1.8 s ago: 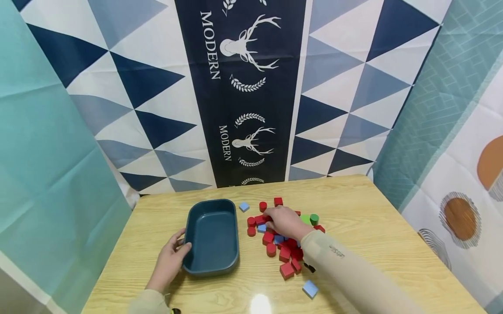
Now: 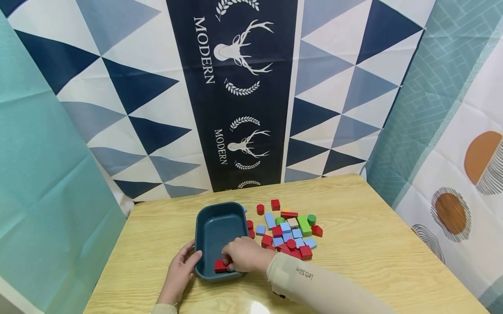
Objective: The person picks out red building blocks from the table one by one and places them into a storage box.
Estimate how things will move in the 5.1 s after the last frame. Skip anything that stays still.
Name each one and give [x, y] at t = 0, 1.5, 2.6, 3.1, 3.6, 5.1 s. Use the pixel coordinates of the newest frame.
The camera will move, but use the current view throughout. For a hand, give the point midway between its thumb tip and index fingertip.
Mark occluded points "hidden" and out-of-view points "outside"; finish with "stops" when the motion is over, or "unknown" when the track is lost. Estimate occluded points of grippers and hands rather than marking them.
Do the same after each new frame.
dark teal storage box: [222, 241] [223, 254] stops
flat red rectangular block: [222, 265] [225, 281] stops
flat red rectangular block: [289, 215] [289, 215] hidden hidden [246, 203] hidden
right hand: [236, 269] [233, 260] [280, 211] [284, 205] [244, 192] [230, 258]

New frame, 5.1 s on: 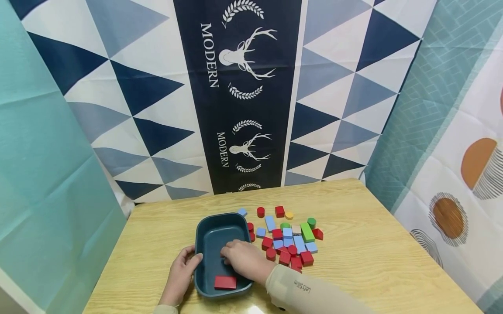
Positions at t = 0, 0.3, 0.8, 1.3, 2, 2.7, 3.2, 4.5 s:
red cube block: [280, 211] [280, 211] [280, 211] [280, 211] [280, 211] [278, 212] [277, 213] [228, 252]
right hand: [231, 259] [232, 258] [232, 257] [232, 258] [246, 216] [281, 213] [285, 213] [234, 254]

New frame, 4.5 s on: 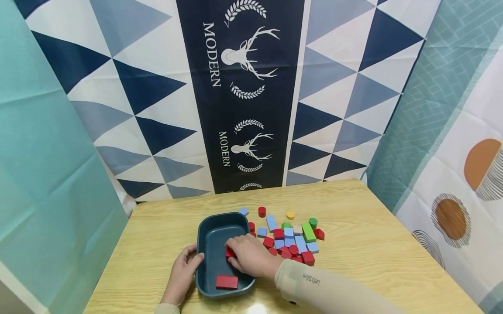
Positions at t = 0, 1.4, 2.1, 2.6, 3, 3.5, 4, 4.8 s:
red cylinder block: [262, 212] [262, 212] [262, 212] [260, 216] [259, 219] [218, 241] [220, 262] [220, 262]
right hand: [235, 254] [235, 253] [268, 191] [265, 212] [264, 220] [223, 239] [224, 261] [224, 262]

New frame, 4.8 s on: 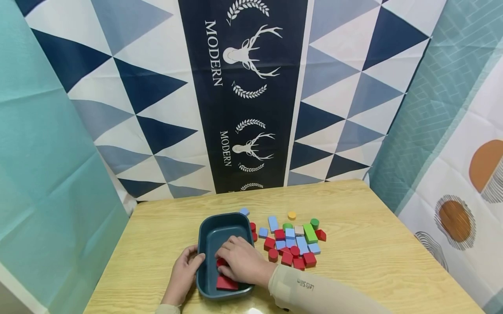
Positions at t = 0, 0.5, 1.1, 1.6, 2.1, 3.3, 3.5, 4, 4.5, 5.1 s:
red cylinder block: [253, 227] [253, 227] [254, 227] [254, 227] [237, 221] [215, 256] stops
right hand: [225, 263] [254, 209] [259, 232] [259, 230] [242, 221] [235, 258] [235, 257] [235, 257] [234, 257] [259, 216]

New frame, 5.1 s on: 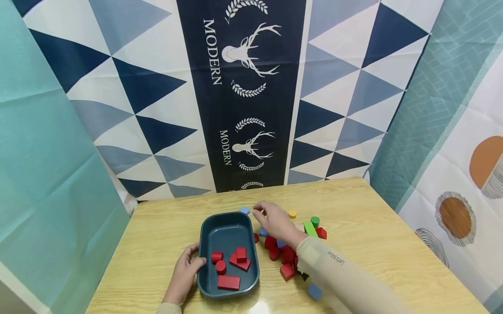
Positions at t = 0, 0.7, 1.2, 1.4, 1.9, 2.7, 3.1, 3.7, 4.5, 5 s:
red cylinder block: [256, 237] [255, 239] [240, 247] [233, 251] [232, 258] hidden hidden [231, 267] stops
red angular block: [321, 233] [321, 233] [321, 233] [321, 233] [321, 233] [321, 233] [321, 233] hidden hidden [223, 273]
right hand: [260, 214] [260, 243] unknown

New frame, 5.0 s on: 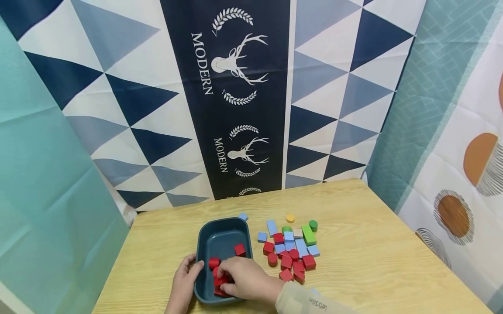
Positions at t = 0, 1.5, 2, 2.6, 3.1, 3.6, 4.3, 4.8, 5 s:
flat red square block: [299, 277] [299, 277] [298, 274] [255, 263] hidden hidden [244, 281] stops
right hand: [228, 282] [276, 241] [301, 275] [259, 263] [244, 281] [243, 281] [257, 261] [282, 289] [286, 291]

